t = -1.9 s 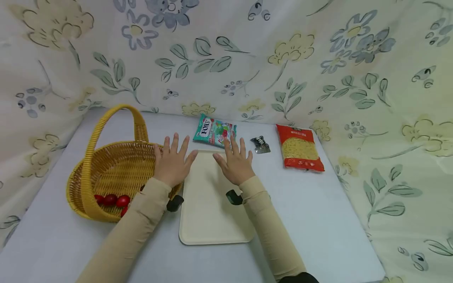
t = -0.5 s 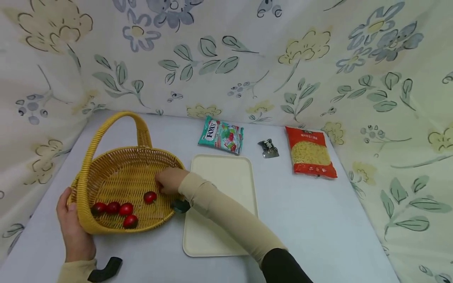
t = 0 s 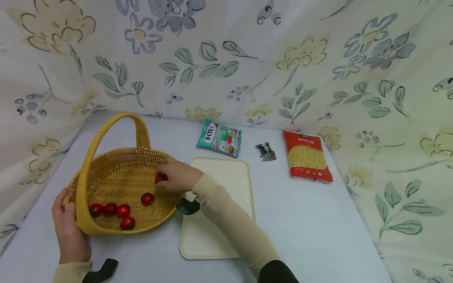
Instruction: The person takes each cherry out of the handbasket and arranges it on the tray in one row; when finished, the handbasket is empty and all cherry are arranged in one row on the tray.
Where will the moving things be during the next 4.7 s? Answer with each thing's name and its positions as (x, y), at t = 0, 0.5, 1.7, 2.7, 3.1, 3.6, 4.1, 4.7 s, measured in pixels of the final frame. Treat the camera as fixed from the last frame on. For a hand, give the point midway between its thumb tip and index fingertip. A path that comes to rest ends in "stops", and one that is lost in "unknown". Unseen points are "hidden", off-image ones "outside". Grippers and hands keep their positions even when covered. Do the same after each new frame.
red cherry: (161, 178) (208, 191) (198, 220) hidden hidden (198, 220) stops
red cherry: (147, 199) (147, 199) (147, 199) (147, 199) (152, 199) (163, 180) (163, 180) (136, 194)
right hand: (156, 184) (199, 193) (194, 223) (142, 204) (149, 203) (186, 187) (156, 180) (139, 198)

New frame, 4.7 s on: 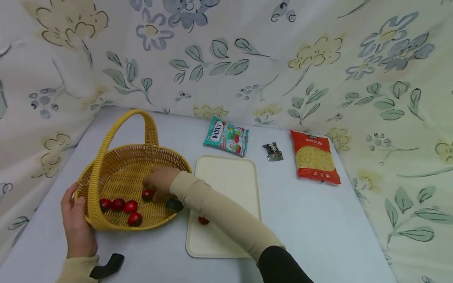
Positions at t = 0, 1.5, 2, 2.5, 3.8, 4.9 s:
red cherry: (148, 194) (229, 223) (226, 223) stops
red cherry: (130, 207) (130, 207) (130, 207) (130, 207) (116, 205) (241, 209)
right hand: (147, 195) (225, 226) (222, 229) (215, 219) (129, 216) (237, 210)

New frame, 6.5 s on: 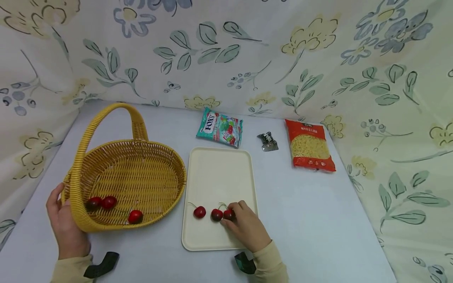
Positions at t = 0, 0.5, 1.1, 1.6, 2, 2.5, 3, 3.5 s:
red cherry: (217, 215) (206, 213) hidden hidden hidden (206, 214) stops
red cherry: (229, 215) (218, 211) hidden hidden hidden (218, 212) stops
red cherry: (135, 217) (135, 217) (135, 217) (133, 212) (132, 208) (214, 180) (236, 209) (230, 210)
right hand: (224, 217) (213, 215) (187, 199) (116, 225) (126, 217) (208, 183) (234, 212) (225, 212)

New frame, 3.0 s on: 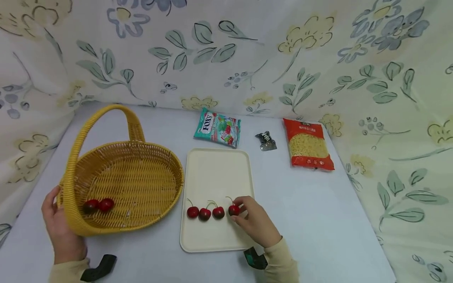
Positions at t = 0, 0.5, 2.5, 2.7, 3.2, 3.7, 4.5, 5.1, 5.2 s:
red cherry: (234, 210) (228, 211) (224, 212) stops
dark red cherry: (91, 206) (91, 206) hidden (102, 184) (212, 189) (240, 211) (234, 210) stops

